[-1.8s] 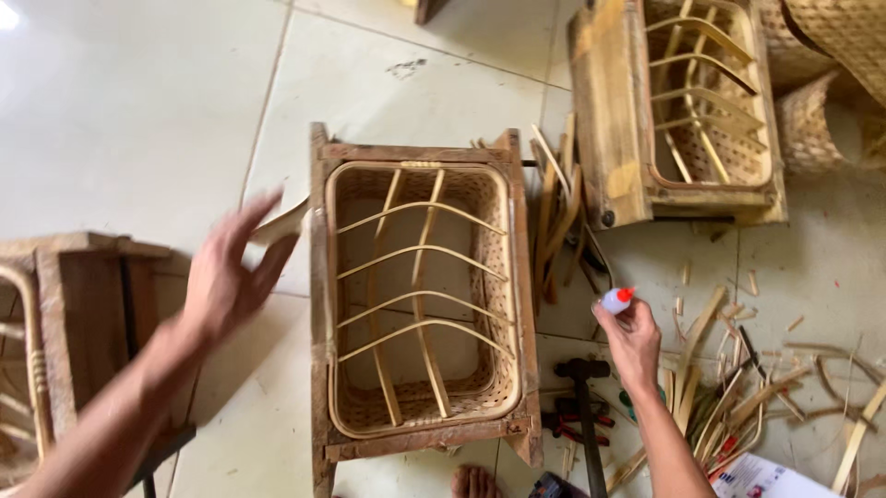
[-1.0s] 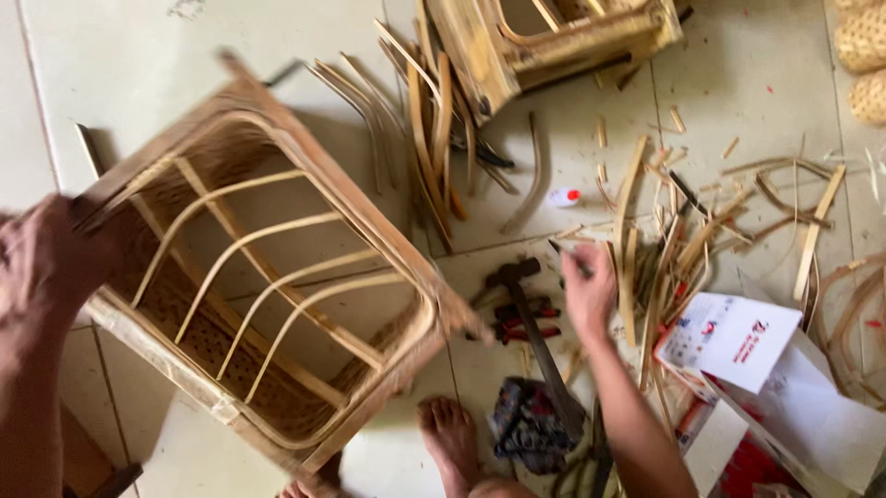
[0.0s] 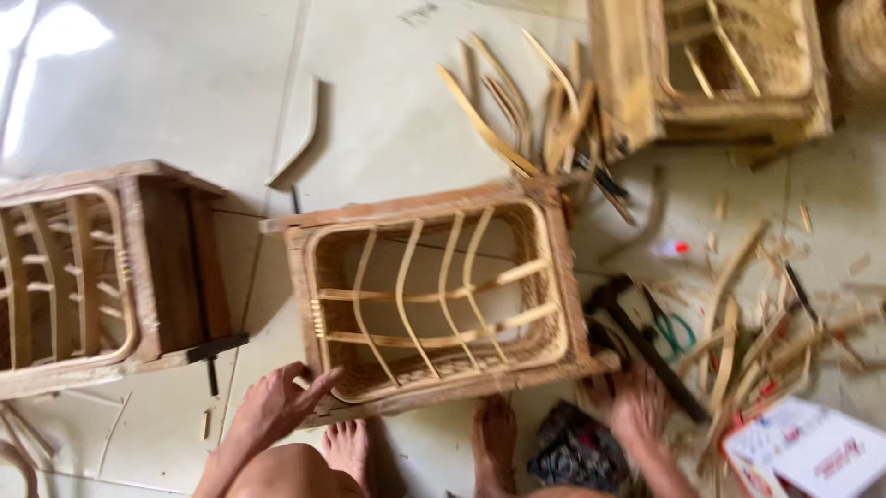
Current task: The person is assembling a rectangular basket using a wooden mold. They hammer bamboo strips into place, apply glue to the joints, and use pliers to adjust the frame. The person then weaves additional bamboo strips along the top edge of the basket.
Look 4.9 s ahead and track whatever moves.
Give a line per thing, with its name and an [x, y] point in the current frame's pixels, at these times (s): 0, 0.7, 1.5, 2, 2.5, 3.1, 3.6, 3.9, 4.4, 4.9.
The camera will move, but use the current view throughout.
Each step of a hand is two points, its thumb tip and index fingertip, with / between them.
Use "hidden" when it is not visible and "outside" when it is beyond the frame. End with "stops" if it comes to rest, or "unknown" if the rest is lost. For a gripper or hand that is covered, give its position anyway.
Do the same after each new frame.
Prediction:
wooden mold holding a basket with thin bamboo ribs: [436, 297] [459, 287] [422, 278] [441, 280] [439, 276] [450, 266] [428, 269] [434, 267] [444, 279] [436, 294]
red-handled pliers: [613, 370] [612, 388] [361, 285] [393, 265] [385, 258] [385, 246] [347, 261] [339, 254] [326, 256] [593, 355]
left hand: [333, 372]/[311, 374] [336, 219]/[340, 198] [384, 269]/[411, 280] [357, 212]/[362, 197] [360, 218]/[366, 199] [364, 208]/[369, 192] [326, 236]/[287, 182] [329, 239]/[305, 192] [333, 243]/[316, 211] [315, 258]/[271, 218]
right hand: [591, 383]/[616, 363] [596, 396]/[604, 414] [389, 355]/[382, 336] [412, 302]/[412, 287] [407, 302]/[408, 281] [413, 282]/[424, 300] [383, 305]/[389, 299] [379, 307]/[386, 290] [366, 286]/[381, 308] [614, 379]/[613, 371]

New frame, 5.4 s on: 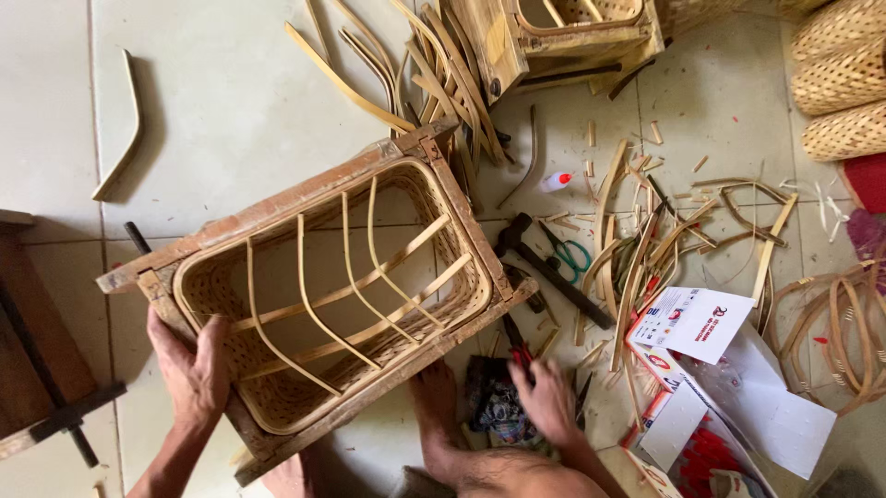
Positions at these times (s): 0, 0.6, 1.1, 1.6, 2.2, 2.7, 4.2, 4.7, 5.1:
wooden mold holding a basket with thin bamboo ribs: [330, 297] [335, 294] [330, 281] [336, 264] [329, 270] [312, 273] stops
dark hammer: [550, 268] [569, 298] [220, 210] [143, 209] [542, 268] [498, 353] [470, 367] stops
red-handled pliers: [521, 353] [481, 344] [481, 344] [481, 344] [481, 344] [481, 344] [513, 342] [278, 361] [172, 348]
left hand: [215, 318]/[146, 297] [191, 290]/[102, 250] [190, 261]/[179, 243] [203, 254]/[190, 245] [220, 409]/[209, 363] [223, 394]/[225, 369] [190, 372]/[196, 358] [295, 346]/[324, 306] [197, 358]/[195, 333]
right hand: [520, 361]/[534, 365] [553, 245]/[562, 252] [292, 235]/[289, 228] [243, 234]/[252, 230] [568, 283]/[568, 292] [503, 365]/[521, 351] [510, 319]/[519, 333] [365, 362]/[363, 345] [306, 342]/[295, 341]

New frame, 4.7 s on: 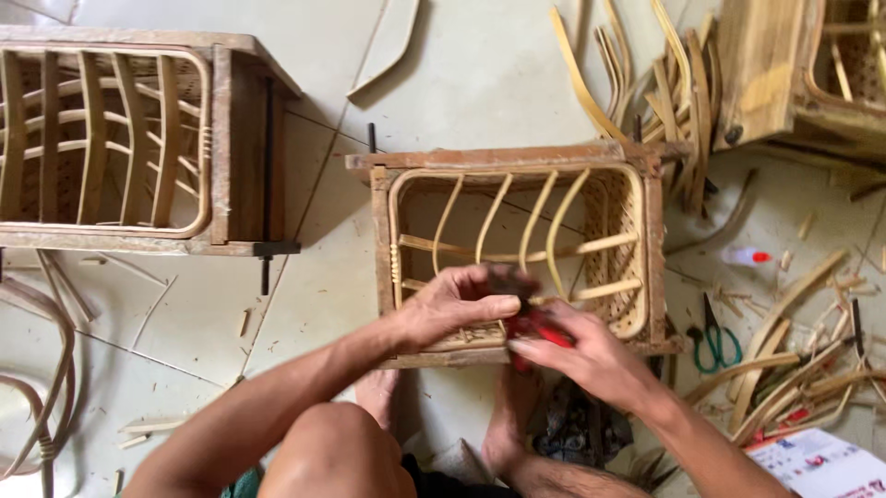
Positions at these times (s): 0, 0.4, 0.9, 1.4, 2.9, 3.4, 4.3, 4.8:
red-handled pliers: [533, 318] [450, 258] [422, 234] [422, 231] [449, 233] [436, 226] [433, 277] [433, 278]
left hand: [507, 306]/[528, 284] [406, 267]/[406, 244] [393, 267]/[370, 256] [400, 265]/[381, 235] [399, 259]/[386, 232] [406, 240]/[391, 211] [398, 287]/[378, 248] [402, 288]/[384, 250]
right hand: [531, 350]/[524, 332] [488, 303]/[469, 295] [498, 259]/[509, 264] [490, 265]/[479, 262] [497, 274]/[481, 257] [486, 256]/[500, 258] [475, 311]/[497, 310] [471, 313]/[489, 315]

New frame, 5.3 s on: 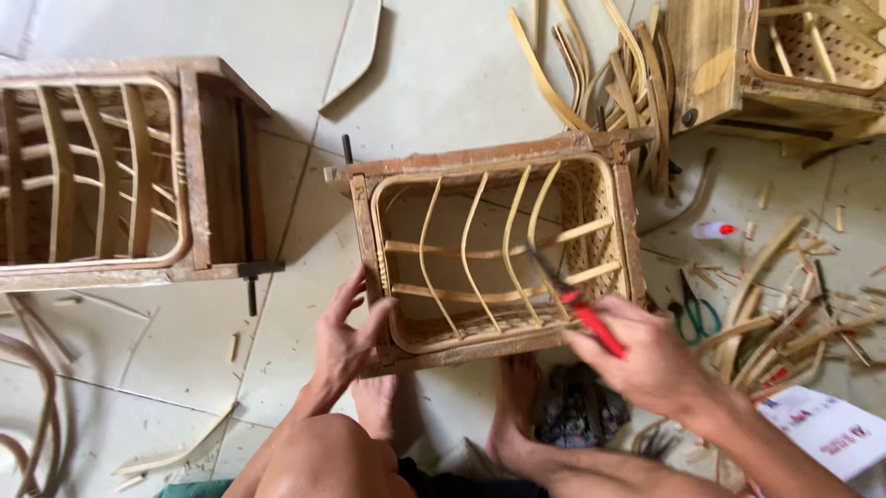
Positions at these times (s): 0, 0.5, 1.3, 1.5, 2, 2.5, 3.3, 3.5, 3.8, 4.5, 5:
wooden mold holding a basket with thin bamboo ribs: [496, 252] [508, 240] [513, 246] [520, 258] [491, 260] [499, 270] [490, 258] [491, 256] [489, 256] [479, 267] [474, 266]
small glue bottle with red tip: [714, 230] [714, 230] [714, 230] [714, 230] [714, 230] [740, 238] [469, 168] [459, 166] [455, 167] [509, 167] [557, 159]
red-handled pliers: [579, 304] [412, 201] [512, 243] [686, 355] [601, 408] stops
left hand: [388, 305]/[359, 264] [398, 321]/[374, 279] [398, 322]/[382, 290] [435, 362]/[433, 326] [430, 387]/[437, 349] [376, 317]/[373, 285] [374, 205]/[339, 187] [374, 206]/[340, 187] [374, 206]/[338, 188] stops
right hand: [573, 342]/[580, 334] [422, 229]/[457, 248] [520, 274]/[519, 280] [670, 369]/[667, 367] [669, 365]/[680, 353] [715, 229]/[727, 231] [487, 199]/[482, 159] [481, 193]/[476, 155] [480, 195]/[474, 159] [526, 195]/[526, 161] [571, 188]/[573, 156]

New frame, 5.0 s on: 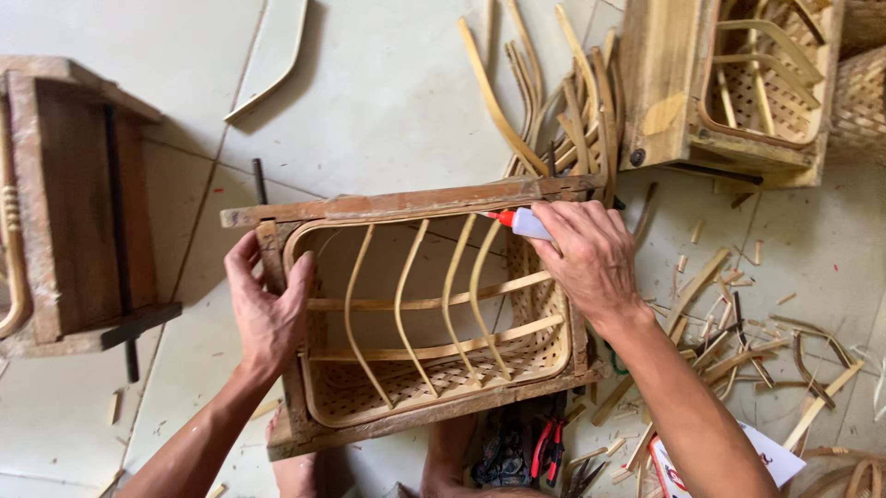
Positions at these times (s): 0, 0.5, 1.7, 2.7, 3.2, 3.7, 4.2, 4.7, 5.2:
wooden mold holding a basket with thin bamboo ribs: [426, 315] [421, 317] [414, 288] [400, 280] [398, 278] [410, 278] [415, 277] [433, 275] [442, 271]
small glue bottle with red tip: [523, 221] [568, 219] [595, 379] [590, 389] [596, 382] [512, 407] [494, 402] [461, 415] [414, 427]
left hand: [308, 260]/[255, 235] [308, 263]/[256, 237] [282, 309]/[271, 283] [301, 428]/[286, 381] [299, 414]/[295, 375] [301, 410]/[296, 372] [305, 412]/[299, 368] [310, 413]/[290, 365] [309, 418]/[292, 370]
right hand: [535, 240]/[538, 208] [573, 229]/[576, 204] [575, 388]/[581, 362] [587, 396]/[592, 367] [596, 390]/[600, 361] [515, 416]/[518, 384] [509, 409]/[505, 379] [479, 415]/[472, 385] [439, 428]/[428, 394]

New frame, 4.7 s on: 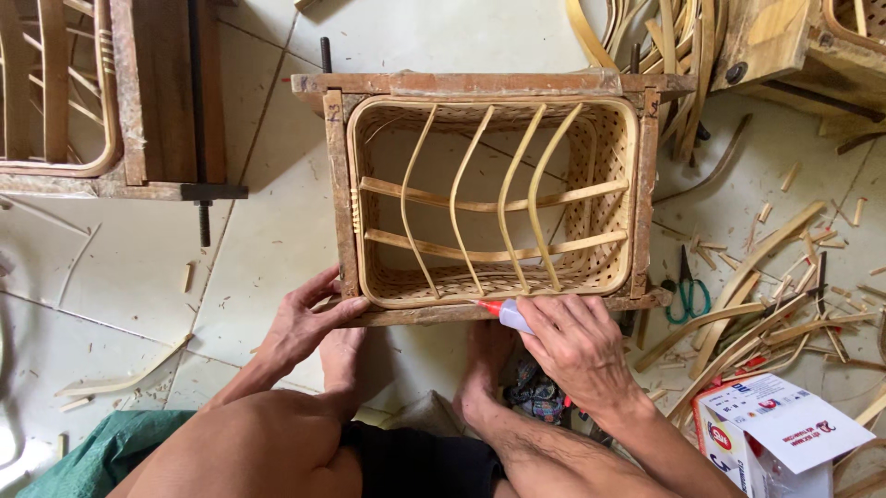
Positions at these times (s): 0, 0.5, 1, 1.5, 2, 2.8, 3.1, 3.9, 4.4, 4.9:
wooden mold holding a basket with thin bamboo ribs: [491, 201] [502, 196] [508, 193] [514, 195] [520, 195] [514, 211] [481, 238] [481, 238] [472, 242] [583, 205]
small glue bottle with red tip: [509, 313] [456, 319] [427, 321] [391, 259] [322, 247] [342, 162] [458, 100] [756, 269] [771, 248] [771, 248]
wooden mold holding a basket with wide bamboo ribs: [97, 83] [97, 83] [97, 83] [97, 83] [97, 83] [97, 83] [97, 83] [176, 47] [55, 34] [55, 34]
left hand: [358, 306]/[343, 264] [357, 309]/[345, 268] [358, 312]/[346, 267] [362, 313]/[350, 267] [365, 315]/[352, 269] [366, 312]/[354, 270] [311, 278]/[299, 251] [191, 165]/[143, 116] [314, 128]/[330, 142] [343, 71]/[341, 25]
right hand: [524, 330]/[523, 296] [481, 336]/[475, 298] [460, 337]/[454, 301] [450, 249]/[426, 230] [375, 239]/[359, 216] [370, 143]/[358, 139] [478, 123]/[476, 90] [729, 263]/[749, 274] [664, 161]/[641, 173] outside/[799, 221]

